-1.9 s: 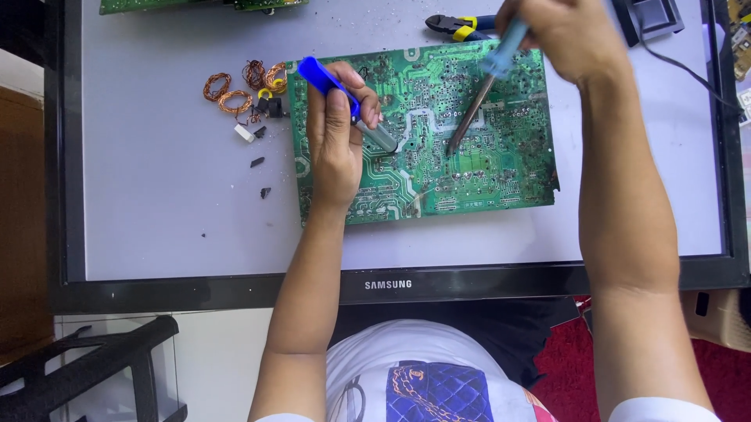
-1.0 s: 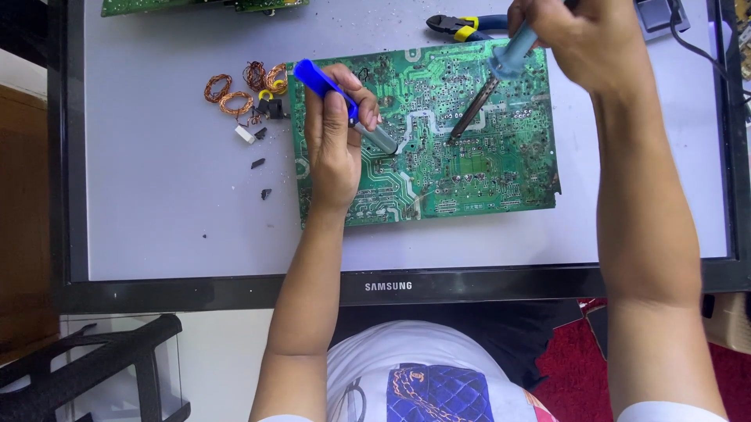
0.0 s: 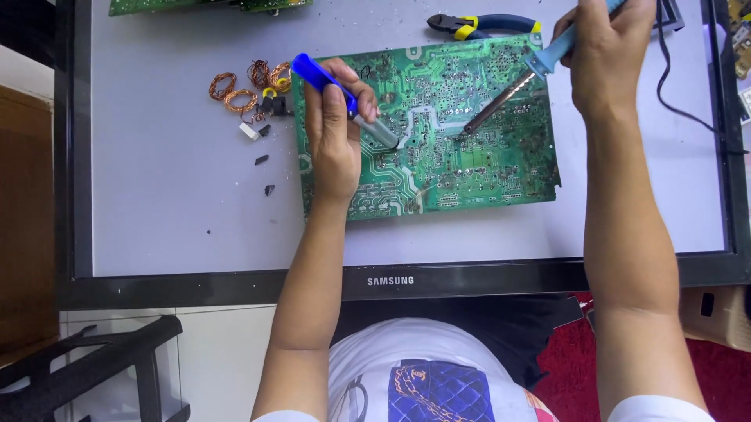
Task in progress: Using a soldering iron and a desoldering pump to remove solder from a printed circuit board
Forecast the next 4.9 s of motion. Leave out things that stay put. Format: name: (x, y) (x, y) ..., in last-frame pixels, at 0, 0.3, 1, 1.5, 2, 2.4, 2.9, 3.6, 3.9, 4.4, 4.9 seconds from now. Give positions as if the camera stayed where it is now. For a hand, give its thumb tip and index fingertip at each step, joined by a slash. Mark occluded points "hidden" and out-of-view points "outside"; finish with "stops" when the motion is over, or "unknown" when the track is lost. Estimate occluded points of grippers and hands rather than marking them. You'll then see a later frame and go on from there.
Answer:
light blue soldering iron: (542, 63) (533, 64) (542, 122) (534, 110) (563, 98) (558, 113) (563, 103) (566, 97) (567, 103) (563, 108) (568, 124)
blue and silver desoldering pump: (347, 104) (348, 105) (348, 105) (349, 107) (347, 106) (346, 107) (347, 108) (344, 107) (339, 102) (350, 97) (375, 92)
left hand: (336, 90)/(354, 86) (337, 89)/(355, 87) (338, 90)/(356, 86) (340, 93)/(358, 90) (336, 93)/(354, 89) (335, 93)/(353, 90) (336, 94)/(354, 89) (352, 95)/(351, 77) (346, 93)/(339, 70) (360, 91)/(340, 55) (390, 90)/(372, 54)
right hand: outside/(592, 0) outside/(576, 13) (564, 84)/(593, 86) (587, 76)/(596, 85) (617, 51)/(632, 57) (611, 77)/(629, 84) (611, 58)/(627, 68) (621, 50)/(631, 62) (621, 58)/(634, 68) (618, 64)/(631, 75) (627, 90)/(633, 110)

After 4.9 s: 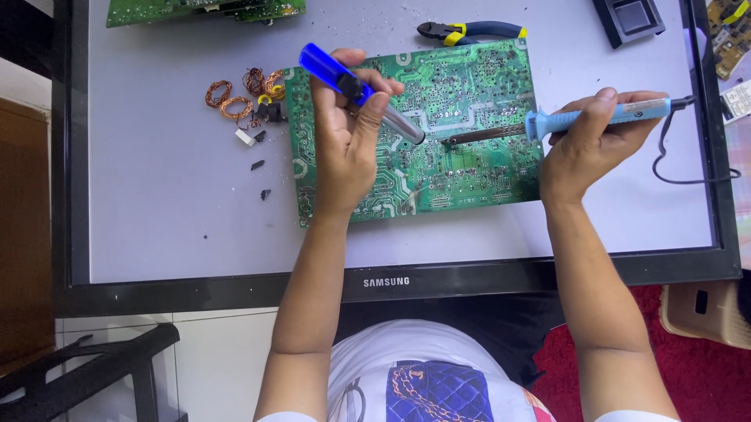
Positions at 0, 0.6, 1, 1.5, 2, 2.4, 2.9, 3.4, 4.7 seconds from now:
light blue soldering iron: (553, 123) (548, 128) (561, 121) (593, 121) (539, 124) (535, 129) (540, 121) (552, 117) (537, 137)
blue and silver desoldering pump: (364, 95) (396, 94) (416, 99) (398, 96) (346, 106) stops
left hand: (379, 93)/(360, 59) (415, 95)/(403, 63) (435, 100)/(425, 70) (417, 90)/(406, 72) (357, 94)/(344, 82) (358, 98)/(343, 84) stops
right hand: (607, 90)/(613, 109) (593, 99)/(601, 112) (619, 82)/(621, 94) (659, 83)/(664, 96) (590, 88)/(598, 97) (577, 95)/(592, 102) (585, 85)/(599, 93) (606, 70)/(612, 80) (580, 109)/(589, 123)

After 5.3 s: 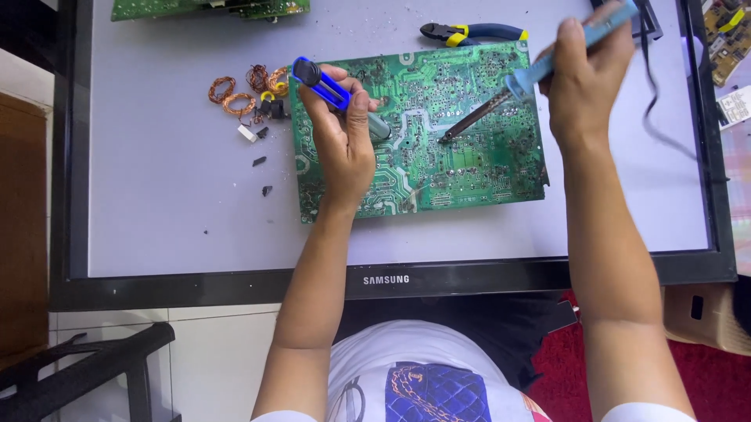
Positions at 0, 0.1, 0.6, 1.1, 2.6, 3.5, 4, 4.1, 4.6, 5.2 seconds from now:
light blue soldering iron: (533, 74) (520, 53) (472, 47) hidden (557, 75) (537, 115) (553, 82) (541, 76) (527, 69) (528, 89)
right hand: (571, 19)/(584, 32) outside/(562, 13) outside/(503, 7) unknown

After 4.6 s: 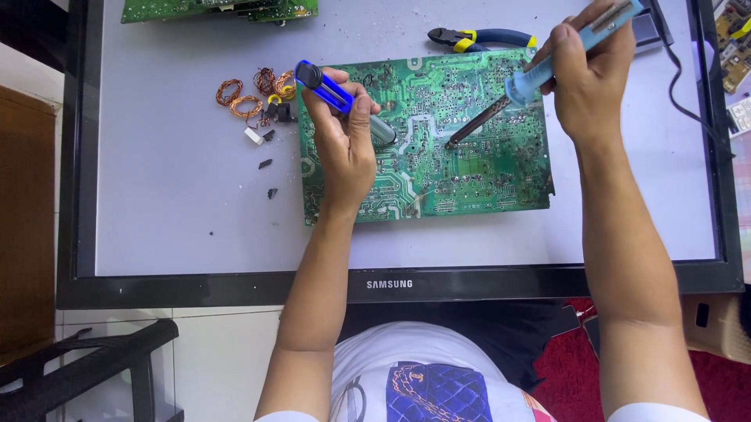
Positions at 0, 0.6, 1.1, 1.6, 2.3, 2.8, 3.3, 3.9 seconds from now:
light blue soldering iron: (534, 77) (534, 98) (545, 102) (539, 110) (532, 117) (533, 126) (510, 151) (567, 107)
blue and silver desoldering pump: (349, 104) (349, 105) (396, 107) (391, 126) (399, 113) (392, 98) (403, 104) (424, 115)
left hand: (360, 98)/(348, 82) (362, 97)/(349, 82) (412, 103)/(402, 81) (375, 114)/(403, 139) (419, 116)/(414, 87) (409, 101)/(393, 74) (425, 113)/(404, 79) (443, 122)/(428, 91)
right hand: (561, 23)/(570, 35) (556, 52)/(576, 72) (581, 52)/(593, 78) (563, 69)/(579, 90) (550, 79)/(561, 95) (547, 93)/(557, 113) (519, 127)/(538, 135) (608, 59)/(614, 75)

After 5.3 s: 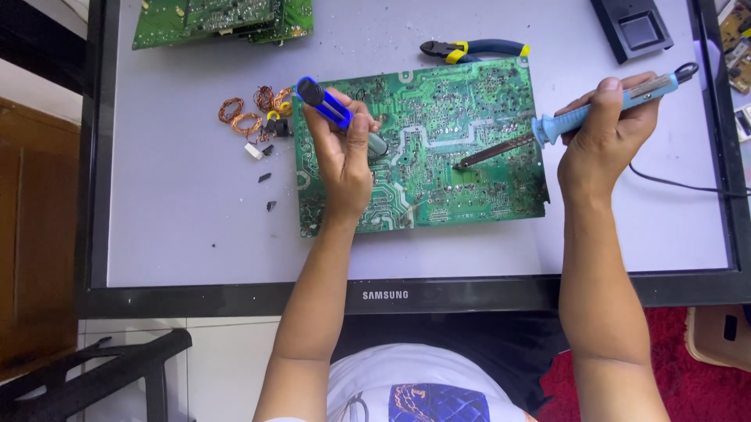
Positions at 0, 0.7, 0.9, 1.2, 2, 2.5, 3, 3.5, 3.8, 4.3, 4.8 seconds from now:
light blue soldering iron: (562, 124) (544, 119) (544, 113) (537, 123) (527, 125) (542, 111) (526, 146) (538, 121) (534, 74) (490, 48) (472, 46)
right hand: (614, 79)/(609, 92) (595, 82)/(592, 103) (593, 82)/(591, 103) (571, 90)/(576, 108) (558, 90)/(563, 110) (591, 76)/(588, 91) (565, 119)/(568, 130) (572, 88)/(574, 106) (562, 22)/(569, 39) outside/(506, 14) outside/(486, 8)

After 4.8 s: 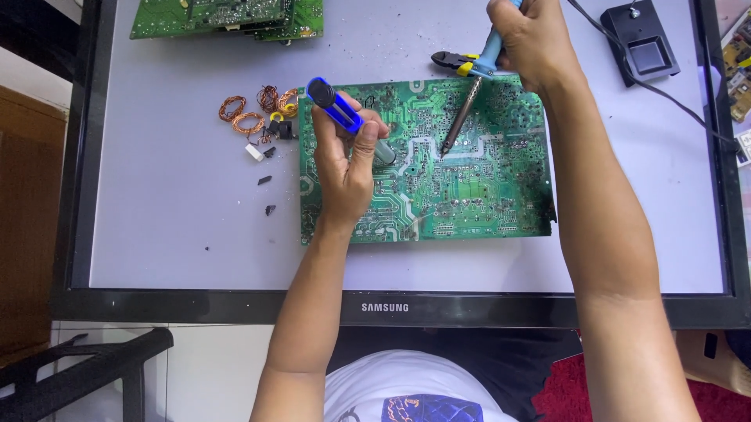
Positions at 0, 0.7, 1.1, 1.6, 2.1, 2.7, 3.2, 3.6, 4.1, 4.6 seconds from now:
light blue soldering iron: (487, 60) (471, 63) (471, 64) (465, 67) (471, 85) (477, 100) (491, 102) (527, 113) (550, 126) (526, 137)
blue and silver desoldering pump: (354, 124) (353, 123) (352, 122) (350, 119) (351, 122) (354, 123) (353, 121) (410, 129) (363, 126) (381, 145)
left hand: (368, 123)/(359, 109) (366, 121)/(355, 108) (365, 120)/(355, 107) (363, 118)/(352, 105) (363, 119)/(352, 105) (369, 121)/(357, 108) (375, 124)/(355, 106) (433, 138)/(418, 109) (372, 127)/(374, 109) (368, 135)/(393, 156)
right hand: (495, 9)/(505, 23) (472, 12)/(484, 29) (469, 21)/(487, 30) (472, 16)/(485, 34) (463, 31)/(479, 49) (461, 54)/(493, 76) (493, 46)/(517, 75) (553, 65)/(563, 87) (592, 85)/(592, 105) (543, 99)/(552, 123)

